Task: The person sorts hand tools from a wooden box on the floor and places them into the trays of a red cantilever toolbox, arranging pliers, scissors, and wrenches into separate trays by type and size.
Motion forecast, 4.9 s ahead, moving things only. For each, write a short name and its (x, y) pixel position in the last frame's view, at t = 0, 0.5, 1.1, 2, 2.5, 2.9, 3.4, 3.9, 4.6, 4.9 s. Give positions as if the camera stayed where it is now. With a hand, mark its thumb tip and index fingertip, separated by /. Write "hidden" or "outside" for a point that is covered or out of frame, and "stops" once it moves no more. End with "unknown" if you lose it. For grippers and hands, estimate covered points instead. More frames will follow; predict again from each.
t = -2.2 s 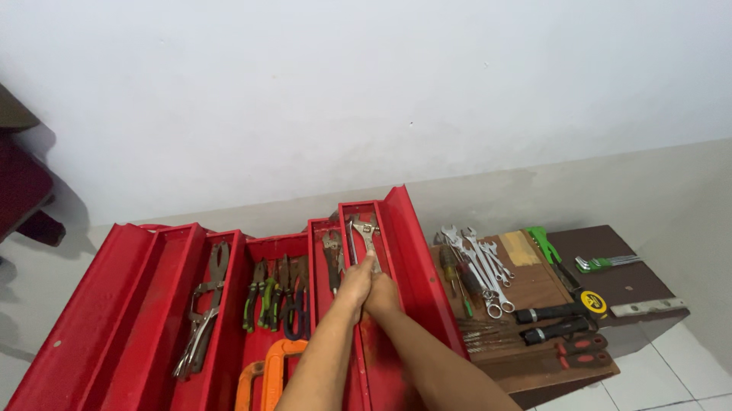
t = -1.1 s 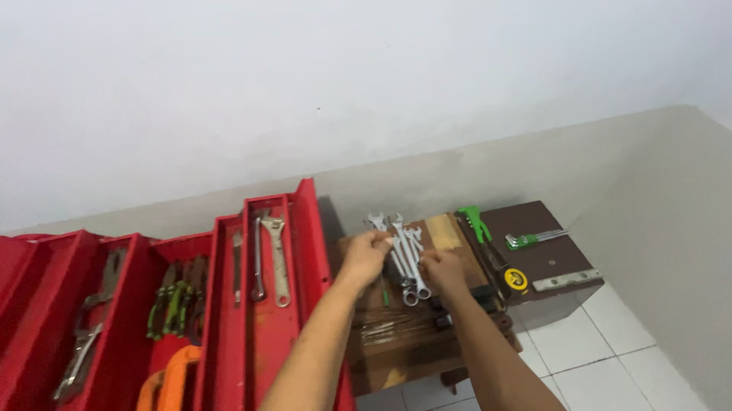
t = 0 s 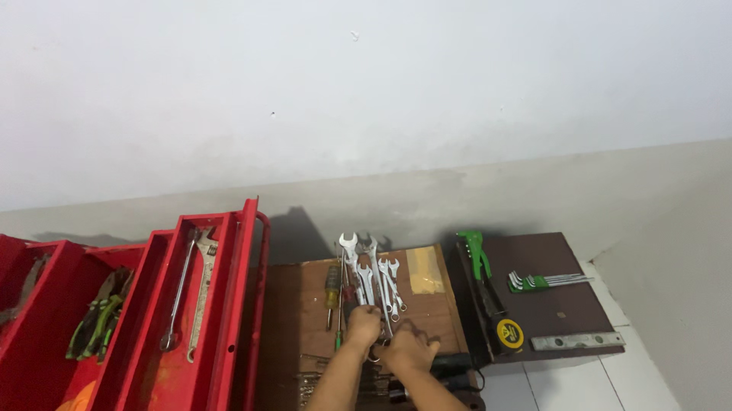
large shiny combination wrench: (379, 287) (384, 288) (403, 290) (349, 253) (285, 281) (187, 329) (159, 335) (186, 329) (205, 295) (202, 293)
left hand: (378, 310)/(383, 312) (381, 306)/(386, 310) (389, 273)/(395, 272) (257, 274)/(264, 259) (178, 312)/(191, 289) (101, 333)/(100, 315) (114, 303)/(124, 277) (190, 274)/(200, 270) (217, 279)/(220, 289) (211, 285)/(214, 297)
right hand: (373, 354)/(402, 331) (386, 329)/(387, 334) (425, 334)/(425, 340) (474, 241)/(442, 236) (414, 267)/(386, 260) (282, 341)/(271, 338) outside/(189, 395) (156, 406)/(161, 387) (193, 346)/(186, 339) (196, 345)/(191, 333)

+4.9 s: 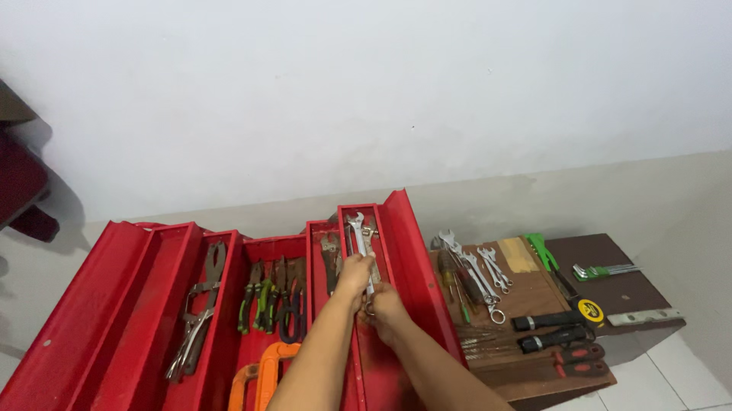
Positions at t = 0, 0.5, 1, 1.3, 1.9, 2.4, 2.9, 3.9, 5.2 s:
medium tarnished combination wrench: hidden hidden hidden hidden hidden hidden hidden (479, 263) (469, 276)
left hand: (371, 255)/(372, 266) (375, 256)/(376, 267) (388, 265)/(377, 277) (392, 269)/(374, 277) (394, 275)/(377, 278) (392, 276)/(378, 287) (403, 237)/(391, 239) (489, 268)/(490, 270) (463, 282)/(465, 287)
right hand: (369, 301)/(363, 293) (370, 298)/(366, 289) (365, 283)/(361, 282) (355, 299)/(361, 292) (360, 305)/(362, 298) (354, 298)/(358, 287) (419, 273)/(407, 265) (536, 274)/(521, 276) (485, 300)/(490, 297)

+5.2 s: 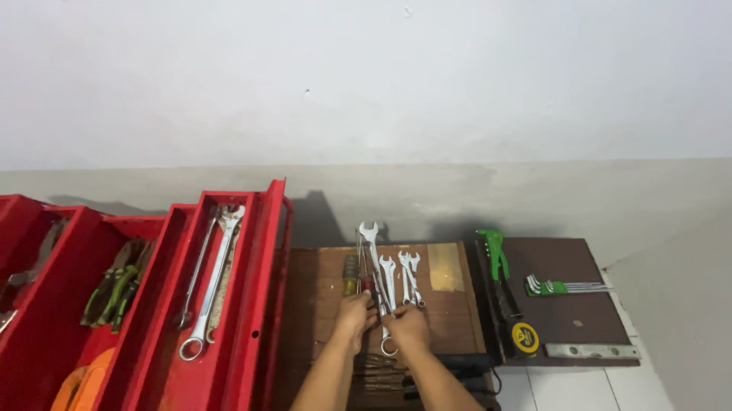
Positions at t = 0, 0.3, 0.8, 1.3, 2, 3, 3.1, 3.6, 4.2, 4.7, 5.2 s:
medium tarnished combination wrench: (379, 285) (380, 279) (407, 275) (436, 266) (395, 286) (197, 321) (188, 319) (201, 279) (206, 266) (214, 266) (200, 267)
left hand: (368, 292)/(375, 296) (373, 290)/(379, 293) (371, 262)/(377, 256) (376, 264)/(385, 254) (315, 296)/(328, 277) (179, 277)/(186, 267) (187, 274)/(199, 262) (204, 267)/(219, 256) (211, 280)/(222, 279) (233, 280)/(234, 284) (238, 280)/(238, 289)
right hand: (385, 319)/(396, 314) (390, 317)/(389, 310) (452, 305)/(448, 305) (520, 270)/(493, 266) (492, 290)/(468, 286) (198, 395)/(206, 369) (162, 400)/(170, 378) (179, 327)/(182, 314) (219, 291)/(207, 296) (212, 303)/(225, 291) (180, 324)/(198, 307)

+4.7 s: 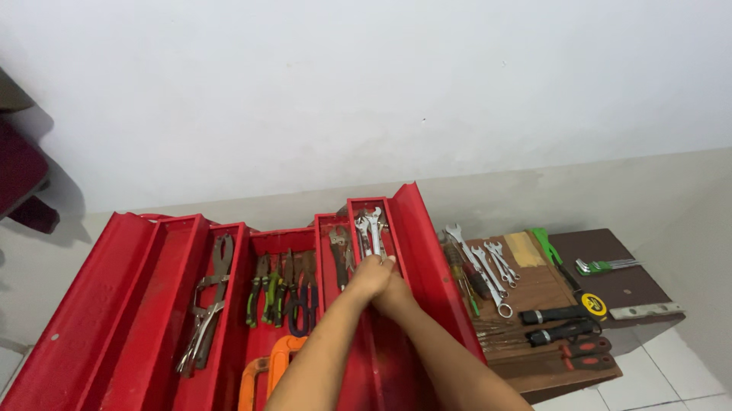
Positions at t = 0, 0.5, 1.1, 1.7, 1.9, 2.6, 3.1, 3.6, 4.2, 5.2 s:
large rust-spotted combination wrench: (479, 271) (479, 271) (479, 271) (479, 271) (479, 271) (477, 267) (477, 265) (482, 265) (523, 236) (517, 251)
left hand: (391, 257)/(383, 265) (393, 258)/(385, 270) (431, 232)/(428, 229) (482, 260)/(488, 264) (477, 285)/(484, 290) (478, 303)/(484, 308) (482, 283)/(488, 283) (465, 258)/(473, 258) (477, 220)/(477, 213) (469, 262)/(470, 249)
right hand: (369, 282)/(372, 274) (368, 289)/(372, 279) (455, 262)/(444, 259) (524, 267)/(509, 270) (508, 293)/(504, 293) (497, 306)/(513, 298) (501, 294)/(501, 294) (512, 297)/(509, 298) (599, 259)/(589, 260) (606, 235)/(599, 247)

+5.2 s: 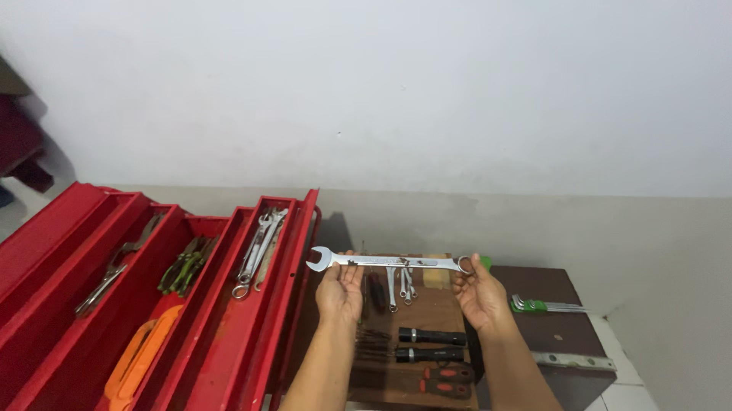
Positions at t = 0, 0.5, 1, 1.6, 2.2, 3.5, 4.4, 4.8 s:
large rust-spotted combination wrench: (390, 261) (350, 260) (282, 268) (251, 273) (265, 267) (275, 256) (271, 257) (267, 267)
left hand: (333, 265)/(341, 254) (291, 264)/(298, 251) (245, 255)/(249, 239) (252, 252)/(260, 241) (277, 254)/(285, 246) (280, 272)/(284, 267) (279, 273)/(283, 270) (289, 248)/(294, 252)
right hand: (476, 255)/(467, 267) (431, 252)/(425, 262) (342, 290)/(337, 296) (243, 316)/(244, 315) (244, 302)/(245, 298) (254, 316)/(264, 313) (248, 318)/(254, 311) (284, 270)/(286, 269)

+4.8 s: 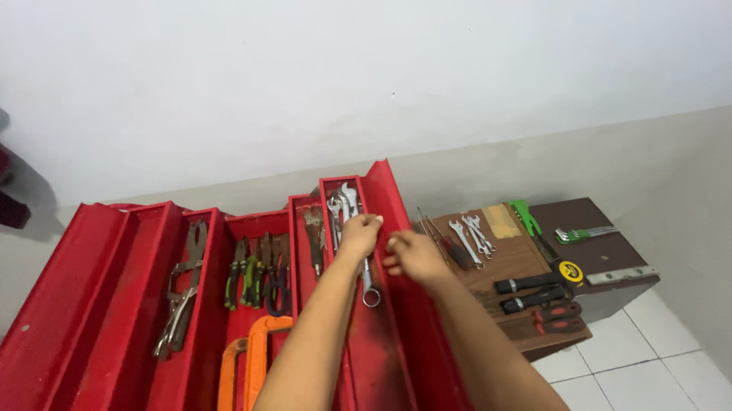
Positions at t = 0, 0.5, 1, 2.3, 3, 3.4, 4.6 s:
small silver combination wrench: (467, 244) (467, 244) (467, 244) (466, 243) (502, 208) (479, 200) (348, 234)
left hand: (380, 217)/(381, 221) (422, 204)/(426, 206) (456, 227)/(461, 228) (454, 236)/(455, 234) (463, 214)/(467, 208) (430, 212)/(434, 203) (343, 223)/(344, 221)
right hand: (393, 240)/(386, 239) (508, 220)/(483, 225) (510, 231)/(491, 236) (478, 254)/(474, 253) (548, 202)/(534, 201) (532, 191)/(517, 190) (355, 261)/(351, 261)

